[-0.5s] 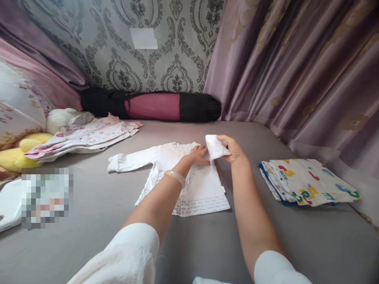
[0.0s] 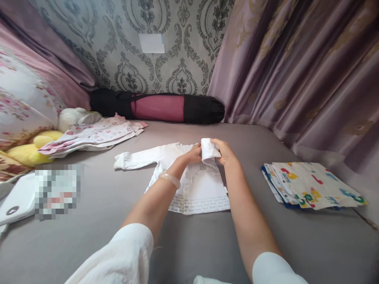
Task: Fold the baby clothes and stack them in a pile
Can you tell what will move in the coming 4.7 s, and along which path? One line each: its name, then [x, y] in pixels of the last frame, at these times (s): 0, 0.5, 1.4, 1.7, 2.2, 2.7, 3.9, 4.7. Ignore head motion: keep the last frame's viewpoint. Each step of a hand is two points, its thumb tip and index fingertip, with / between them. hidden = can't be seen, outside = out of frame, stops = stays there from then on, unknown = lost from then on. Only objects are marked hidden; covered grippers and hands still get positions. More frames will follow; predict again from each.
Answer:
left hand: [204, 158]/[211, 149] [177, 156]/[180, 151] [177, 157]/[180, 152] [175, 157]/[180, 152] [176, 156]/[180, 151] [179, 157]/[178, 149] [181, 157]/[183, 153] [175, 156]/[177, 149]
right hand: [210, 141]/[210, 141] [193, 145]/[194, 146] [187, 157]/[189, 149] [191, 156]/[196, 149] [206, 154]/[209, 147] [203, 153]/[208, 147] [184, 153]/[188, 146] [177, 153]/[178, 147]

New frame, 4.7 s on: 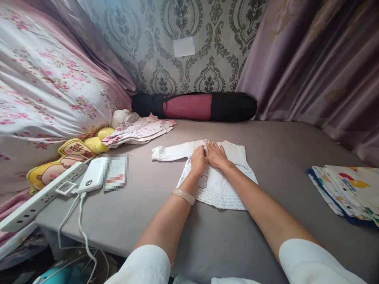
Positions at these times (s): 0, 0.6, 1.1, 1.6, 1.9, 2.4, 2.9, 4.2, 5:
left hand: [204, 152]/[205, 146] [166, 147]/[167, 143] unknown
right hand: [205, 150]/[206, 144] [193, 150]/[196, 143] [191, 149]/[193, 142] [187, 151]/[192, 144] [188, 150]/[192, 144] [222, 144]/[219, 143] [231, 141]/[220, 143] [216, 153]/[214, 147] [221, 153]/[222, 147]

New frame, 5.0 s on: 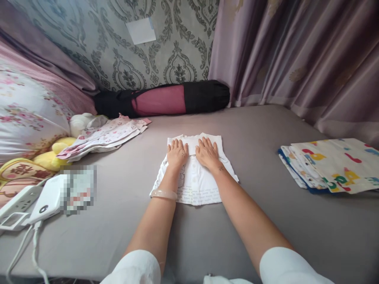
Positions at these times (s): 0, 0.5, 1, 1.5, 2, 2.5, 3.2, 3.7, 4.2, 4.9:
white long-sleeved baby shirt: [194, 167] [196, 166] [195, 165] [195, 167] [194, 167] [195, 170] [194, 163] [194, 150] [195, 146] [196, 146]
left hand: [186, 145]/[181, 140] [185, 149]/[182, 142] [181, 150]/[177, 143] [169, 160]/[165, 161] [167, 168]/[161, 169] [161, 193]/[159, 177] [157, 160]/[163, 156] [164, 144]/[167, 139] [178, 140]/[174, 135] [185, 142]/[183, 139]
right hand: [197, 146]/[199, 140] [201, 147]/[203, 140] [210, 145]/[209, 141] [224, 157]/[223, 157] [227, 167]/[228, 162] [235, 192]/[229, 184] [229, 182]/[222, 158] [220, 168]/[217, 143] [214, 154]/[213, 137] [212, 137]/[209, 138]

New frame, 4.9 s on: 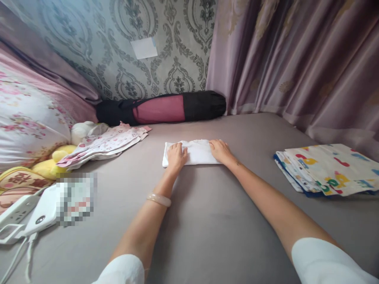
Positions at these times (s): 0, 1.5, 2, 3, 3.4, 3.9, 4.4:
left hand: [185, 149]/[183, 146] [191, 151]/[191, 147] [168, 163]/[159, 165] [164, 154]/[161, 156] [192, 150]/[193, 144] [194, 151]/[192, 146] [187, 150]/[182, 146]
right hand: [211, 144]/[208, 145] [194, 152]/[195, 146] [223, 156]/[229, 160] [221, 150]/[225, 155] [197, 152]/[195, 144] [197, 153]/[195, 145] [201, 151]/[204, 145]

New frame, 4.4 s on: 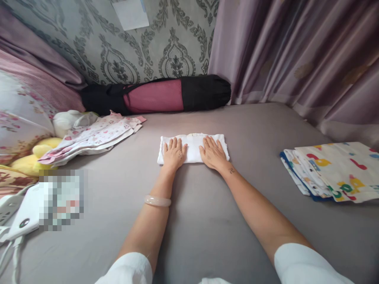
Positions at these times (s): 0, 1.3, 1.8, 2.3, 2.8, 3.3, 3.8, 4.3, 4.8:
left hand: [186, 146]/[180, 140] [173, 145]/[166, 139] [193, 149]/[191, 141] [188, 145]/[189, 138] [169, 141]/[171, 135] [152, 140]/[152, 137] [148, 143]/[145, 140] [146, 144]/[142, 141] [142, 144]/[139, 141]
right hand: [201, 147]/[204, 139] [214, 144]/[219, 136] [196, 151]/[195, 141] [193, 148]/[194, 139] [186, 148]/[189, 140] [178, 145]/[184, 137] [170, 146]/[176, 137] [162, 147]/[167, 137] [156, 147]/[161, 137]

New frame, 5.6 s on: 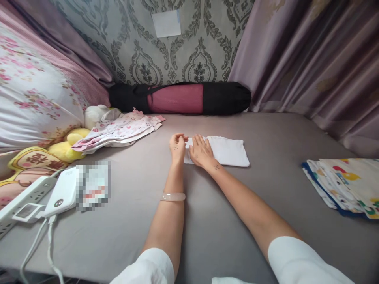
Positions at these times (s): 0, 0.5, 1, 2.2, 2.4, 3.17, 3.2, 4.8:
white long-sleeved baby shirt: [213, 151] [214, 151] [212, 151] [212, 151] [212, 151] [214, 151] [213, 151] [218, 136]
left hand: [181, 139]/[183, 135] [192, 146]/[193, 140] [195, 144]/[196, 140] [205, 149]/[204, 144] [205, 149]/[204, 144] [199, 144]/[196, 144] [198, 143]/[196, 144] unknown
right hand: [190, 146]/[193, 138] [197, 146]/[198, 138] [205, 148]/[207, 141] [227, 149]/[229, 142] [227, 149]/[229, 141] [233, 145]/[231, 145] [233, 144]/[231, 145] [249, 131]/[244, 128]

